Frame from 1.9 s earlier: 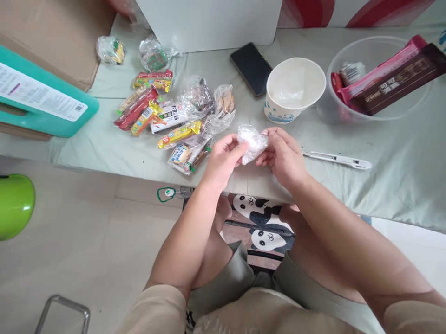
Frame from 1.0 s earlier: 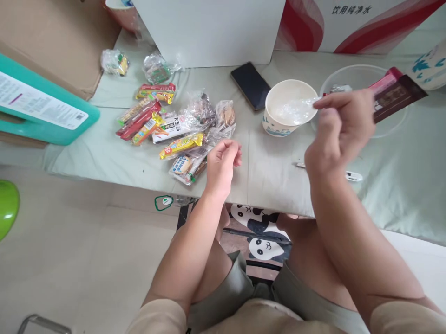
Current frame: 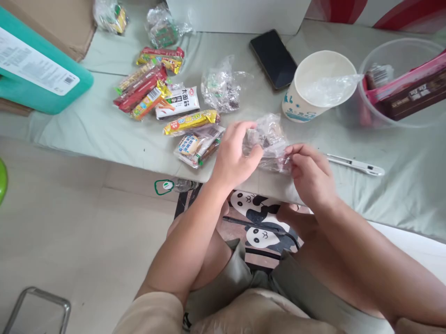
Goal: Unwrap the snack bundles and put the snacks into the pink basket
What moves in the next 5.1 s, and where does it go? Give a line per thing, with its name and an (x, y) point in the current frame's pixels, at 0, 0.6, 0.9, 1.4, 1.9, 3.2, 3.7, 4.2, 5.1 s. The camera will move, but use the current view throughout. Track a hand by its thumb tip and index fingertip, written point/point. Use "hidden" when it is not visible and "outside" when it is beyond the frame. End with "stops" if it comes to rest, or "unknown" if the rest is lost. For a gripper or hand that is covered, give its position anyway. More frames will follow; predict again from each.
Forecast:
clear plastic wrap sheet: (268, 144) (302, 160) (307, 154) (310, 162) (326, 148) (322, 134) (320, 153) (314, 164) (304, 165)
bunch of blue and white biscuit packets: (268, 141) (289, 160) (294, 154) (294, 155) (299, 141) (288, 125) (292, 144) (284, 139) (303, 171)
white utility knife: (354, 164) (354, 164) (354, 164) (346, 161) (343, 165) (321, 168) (355, 154) (438, 179) (438, 179)
left hand: (255, 147)/(261, 134) (291, 175)/(297, 158) (300, 160)/(291, 142) (305, 160)/(295, 141) (312, 143)/(300, 125) (291, 133)/(280, 109) (298, 141)/(292, 131) (284, 133)/(278, 128) (260, 120)/(251, 126)
right hand: (288, 159)/(282, 157) (298, 167)/(296, 169) (311, 151)/(313, 147) (345, 169)/(347, 163) (336, 168)/(329, 178) (315, 174)/(319, 177) (356, 161)/(351, 147) (330, 188)/(327, 190) (362, 181)/(356, 184)

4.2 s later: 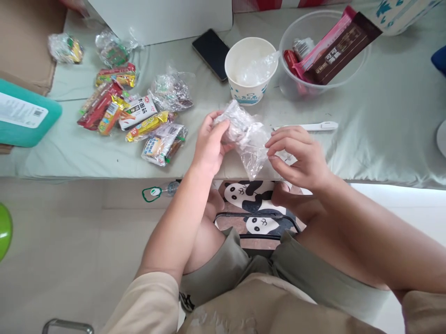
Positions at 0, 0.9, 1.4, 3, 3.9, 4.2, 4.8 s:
clear plastic wrap sheet: (247, 139) (245, 142) (262, 137) (270, 139) (259, 147) (269, 148) (269, 148)
bunch of blue and white biscuit packets: (237, 125) (260, 150) (262, 147) (262, 147) (265, 133) (264, 127) (301, 95)
left hand: (228, 119)/(225, 115) (204, 112)/(202, 120) (220, 111)/(216, 125) (235, 164)/(231, 172) (249, 156)/(240, 125) (238, 170)/(237, 127) (247, 144)/(251, 130)
right hand: (270, 157)/(269, 159) (308, 146)/(303, 151) (282, 140)/(281, 133) (279, 157)/(272, 150) (267, 141)/(262, 125) (274, 133)/(266, 116) (301, 106)/(312, 74)

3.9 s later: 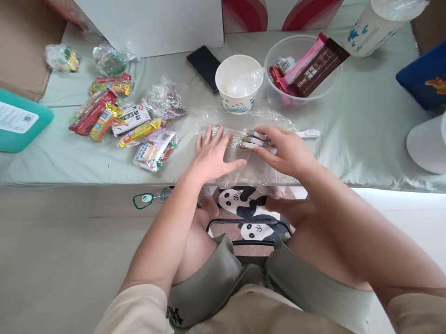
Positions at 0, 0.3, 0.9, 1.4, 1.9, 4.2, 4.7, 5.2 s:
clear plastic wrap sheet: (244, 153) (254, 153) (254, 153) (254, 153) (252, 152) (244, 144) (243, 148) (242, 153)
bunch of blue and white biscuit packets: (255, 140) (253, 134) (285, 106) (289, 73) stops
left hand: (240, 162)/(231, 133) (229, 176)/(229, 134) (237, 150)/(241, 137) (241, 154)/(246, 142) (227, 139)/(235, 134) unknown
right hand: (255, 148)/(251, 133) (262, 141)/(254, 125) (284, 116)/(292, 88) (307, 85)/(316, 51) (276, 135)/(275, 117) (286, 136)/(295, 138) (314, 111)/(323, 116) (264, 185)/(257, 178)

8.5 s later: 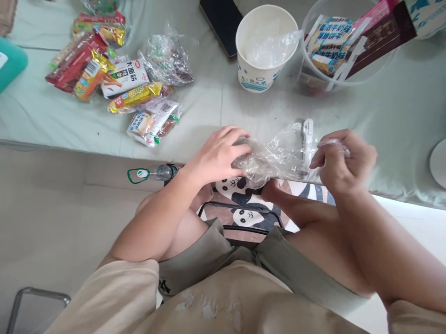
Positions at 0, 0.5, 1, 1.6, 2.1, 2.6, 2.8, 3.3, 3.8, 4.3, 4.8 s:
clear plastic wrap sheet: (275, 156) (261, 152) (267, 153) (262, 153) (261, 137) (259, 138) (268, 141) (270, 137) (275, 139) (267, 146) (265, 144)
left hand: (243, 170)/(247, 159) (223, 108)/(222, 119) (257, 168)/(252, 146) (234, 149)/(228, 141) (226, 113)/(219, 113) (215, 115)/(215, 111) (218, 118)/(218, 118) (224, 121)/(218, 112) (242, 132)/(228, 85) (231, 126)/(230, 120) (229, 123)/(230, 113)
right hand: (324, 146)/(315, 151) (298, 164)/(299, 172) (298, 145)/(298, 160) (299, 138)/(298, 150) (305, 137)/(303, 136) (312, 136)/(310, 127) (310, 142)/(318, 124) (314, 132)/(314, 132) (315, 135)/(320, 128) (312, 135)/(313, 128) (324, 126)/(327, 118)

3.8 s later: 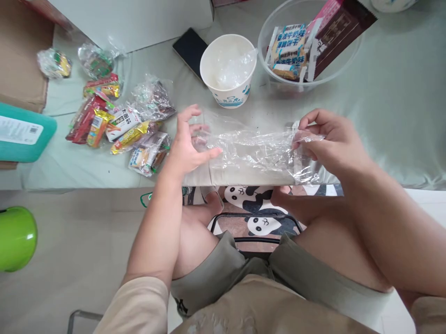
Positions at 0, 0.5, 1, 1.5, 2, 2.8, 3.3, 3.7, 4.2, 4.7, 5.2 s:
clear plastic wrap sheet: (256, 151) (253, 158) (253, 154) (248, 153) (256, 129) (280, 175) (265, 155) (261, 154) (254, 153) (257, 157) (251, 155)
left hand: (223, 151)/(202, 112) (215, 145)/(214, 139) (214, 142)/(213, 133) (216, 142)/(220, 130) (213, 145)/(207, 145) (251, 188)/(266, 171) (243, 160)/(244, 169) (239, 153)/(235, 164) (233, 157)/(230, 128) (246, 172)/(251, 159) (231, 156)/(235, 137)
right hand: (295, 141)/(299, 132) (295, 139)/(295, 132) (307, 128)/(309, 119) (259, 169)/(244, 159) (249, 169)/(236, 151) (279, 186)/(288, 188) (287, 146)/(292, 133) (279, 160)/(285, 121) (264, 183)/(258, 169) (270, 172)/(266, 164) (272, 151)/(262, 128)

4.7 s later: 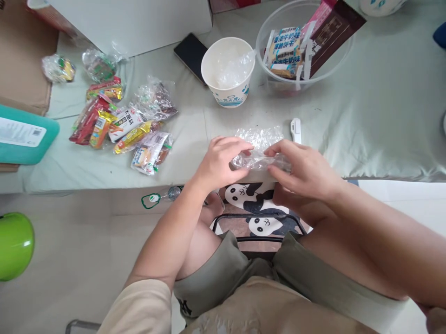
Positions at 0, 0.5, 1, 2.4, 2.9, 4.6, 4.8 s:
clear plastic wrap sheet: (258, 153) (252, 152) (239, 147) (223, 138) (215, 133) hidden hidden
left hand: (247, 168)/(252, 155) (232, 153)/(236, 134) (217, 135)/(227, 124) (214, 146)/(204, 139) (208, 143)/(202, 134) (175, 131)/(165, 135) (171, 130)/(160, 136)
right hand: (271, 167)/(267, 160) (272, 147)/(262, 124) (253, 153)/(253, 160) (224, 150)/(233, 127) (218, 141)/(221, 133) (172, 60)/(173, 58) (169, 126)/(144, 104)

